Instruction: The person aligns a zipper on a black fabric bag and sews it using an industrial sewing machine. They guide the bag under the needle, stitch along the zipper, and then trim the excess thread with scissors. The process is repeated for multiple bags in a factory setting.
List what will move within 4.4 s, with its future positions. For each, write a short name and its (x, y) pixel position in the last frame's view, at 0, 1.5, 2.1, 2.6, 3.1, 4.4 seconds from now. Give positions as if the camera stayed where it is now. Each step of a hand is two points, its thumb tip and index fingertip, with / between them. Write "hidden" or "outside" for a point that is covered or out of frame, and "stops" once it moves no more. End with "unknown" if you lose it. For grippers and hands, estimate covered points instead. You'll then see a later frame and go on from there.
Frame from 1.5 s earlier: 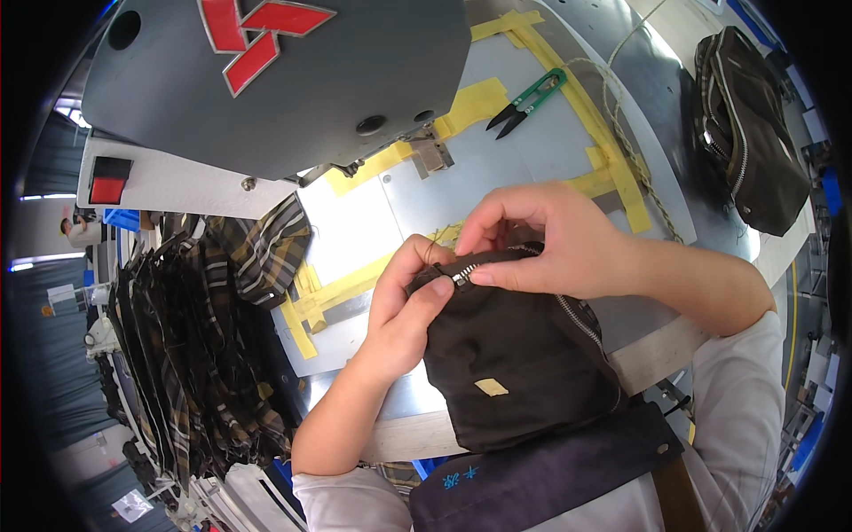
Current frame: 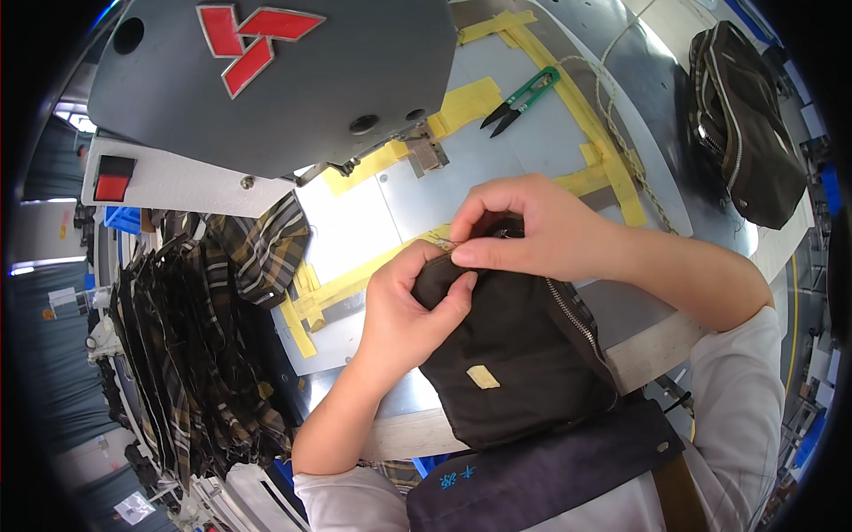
black zippered fabric bag: (513, 346) (515, 344) (490, 309) (508, 400) (504, 298) (534, 316)
green-handled thread snips: (522, 101) (522, 101) (522, 101) (522, 104) (618, 59) (618, 59)
left hand: (470, 281)/(452, 269) (458, 292)/(443, 257) (366, 270)/(342, 253) (527, 342)/(531, 273) (437, 250)/(423, 238) (472, 203)/(473, 202)
right hand: (462, 253)/(462, 248) (477, 279)/(459, 250) (498, 267)/(484, 231) (541, 114)/(524, 97) (554, 184)/(535, 183) (496, 191)/(504, 182)

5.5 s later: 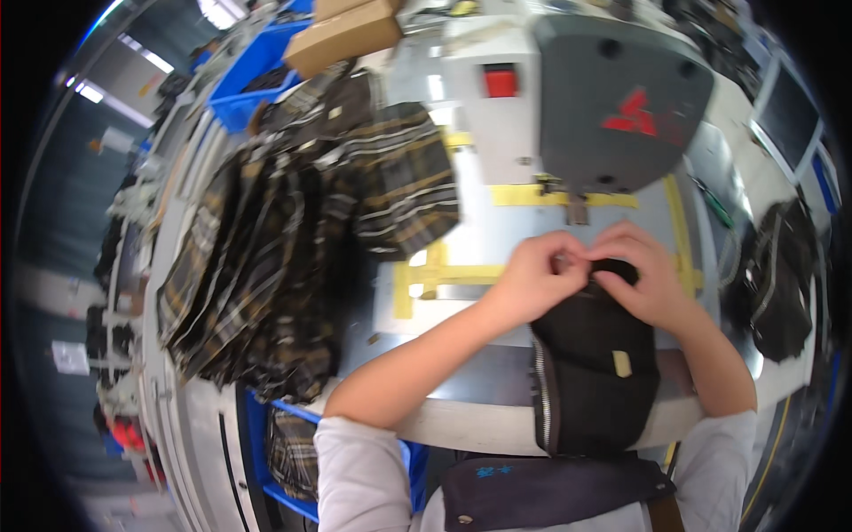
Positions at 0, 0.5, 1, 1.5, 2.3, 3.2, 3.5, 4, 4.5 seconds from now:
black zippered fabric bag: (595, 362) (602, 362) (601, 365) (599, 371) (612, 358) (611, 372) (609, 364) stops
left hand: (582, 268)/(583, 262) (568, 257)/(566, 253) (573, 266)/(570, 261) (573, 265)/(569, 256) (569, 263)/(572, 252) (572, 293)/(581, 286) (561, 290)/(576, 280) (571, 302)/(590, 300) (573, 293)/(575, 283)
right hand: (600, 276)/(597, 258) (604, 288)/(606, 270) (598, 276)/(601, 264) (593, 295)/(598, 283) (605, 279)/(600, 273) (602, 284)/(608, 281) (603, 290)/(610, 283) (598, 290)/(608, 287) (600, 305)/(604, 295)

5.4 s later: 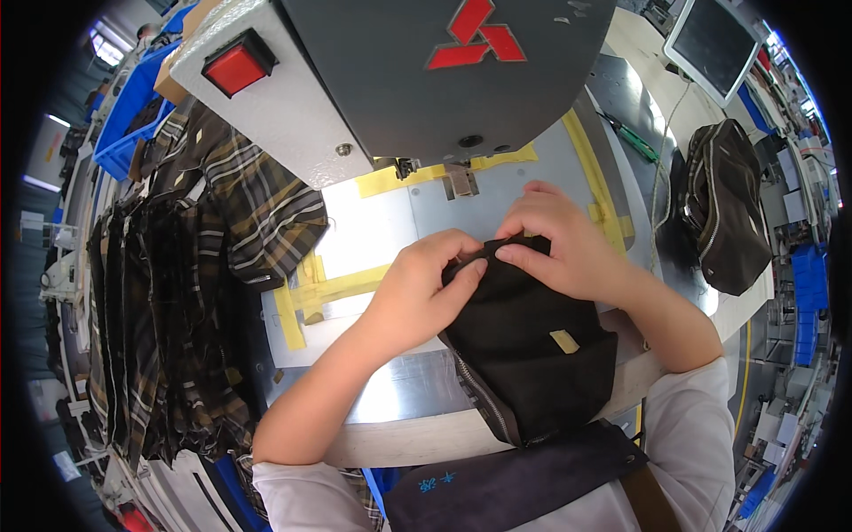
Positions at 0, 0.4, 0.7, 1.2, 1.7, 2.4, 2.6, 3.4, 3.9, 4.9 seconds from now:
left hand: (481, 266)/(472, 262) (477, 263)/(473, 260) (479, 265)/(474, 258) (484, 268)/(475, 259) (481, 276)/(476, 263) (472, 288)/(483, 270) (486, 287)/(476, 275) (473, 266)/(469, 260) (487, 275)/(479, 261) (486, 285)/(474, 275)
right hand: (507, 262)/(506, 245) (510, 264)/(512, 251) (511, 259)/(517, 251) (502, 256)/(509, 243) (504, 276)/(510, 261) (513, 288)/(523, 289) (503, 277)/(505, 265) (506, 267)/(511, 255) (504, 267)/(509, 255) (501, 273)/(505, 260)

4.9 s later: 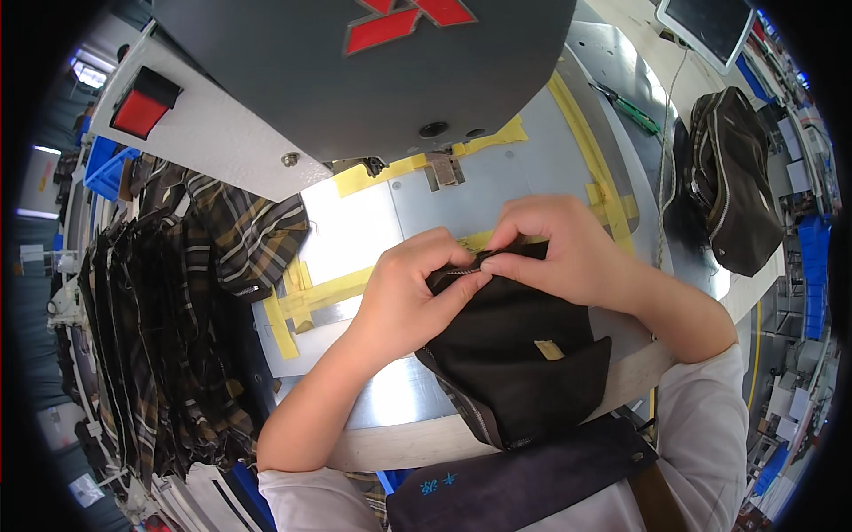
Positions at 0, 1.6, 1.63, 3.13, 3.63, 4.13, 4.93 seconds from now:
black zippered fabric bag: (515, 350) (513, 303) (517, 302) (509, 299) (510, 295) (520, 293) (517, 302)
left hand: (478, 281)/(465, 271) (431, 190)/(421, 188) (433, 187)/(423, 185) (413, 210)/(441, 187) (414, 209)/(439, 188) (457, 222)/(458, 179) (453, 233)/(461, 190)
right hand: (493, 267)/(498, 253) (466, 182)/(479, 175) (468, 179)/(480, 174) (470, 169)/(476, 176) (463, 157)/(467, 154) (453, 164)/(457, 157) (488, 195)/(484, 181)

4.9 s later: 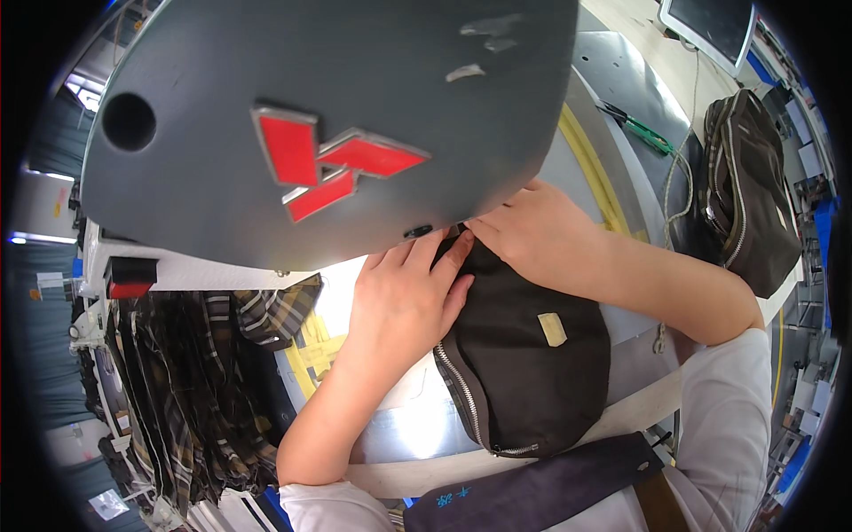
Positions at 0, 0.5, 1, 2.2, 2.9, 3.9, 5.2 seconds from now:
left hand: (459, 281)/(465, 239) (436, 274)/(441, 240) (436, 272)/(444, 237) (428, 271)/(448, 239) (432, 275)/(452, 238) (425, 260)/(440, 225) (428, 283)/(461, 244)

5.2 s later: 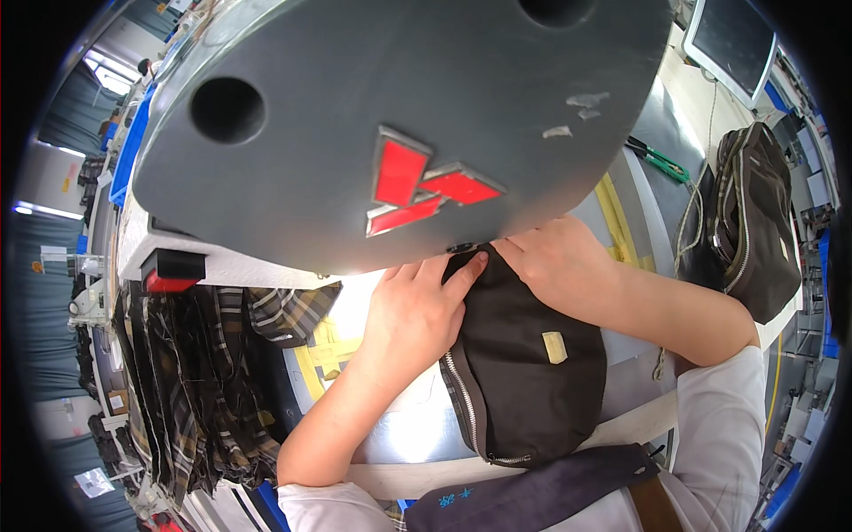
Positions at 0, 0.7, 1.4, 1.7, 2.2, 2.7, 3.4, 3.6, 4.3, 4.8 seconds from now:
black zippered fabric bag: (524, 362) (521, 350) (523, 353) (540, 355) (520, 414) (519, 415) (507, 420) (509, 431) (479, 424) (479, 426)
green-handled thread snips: (658, 161) (658, 161) (658, 161) (658, 161) (656, 155) (622, 219) (515, 271) (536, 248) stops
left hand: (445, 291)/(481, 256) (443, 277)/(474, 244) (446, 280)/(478, 247) (474, 270)/(484, 244) (480, 362)/(479, 338) (486, 357)/(485, 333) (477, 361)/(478, 331) (473, 354)/(469, 318) (454, 361)/(448, 340) (450, 369)/(448, 348)
right hand: (516, 257)/(510, 241) (515, 240)/(507, 226) (515, 244)/(504, 228) (531, 249)/(505, 237) (658, 175)/(657, 138) (617, 232)/(627, 214) (500, 279)/(520, 256) (491, 353)/(497, 327) (476, 334)/(482, 341) (474, 333)/(485, 341)

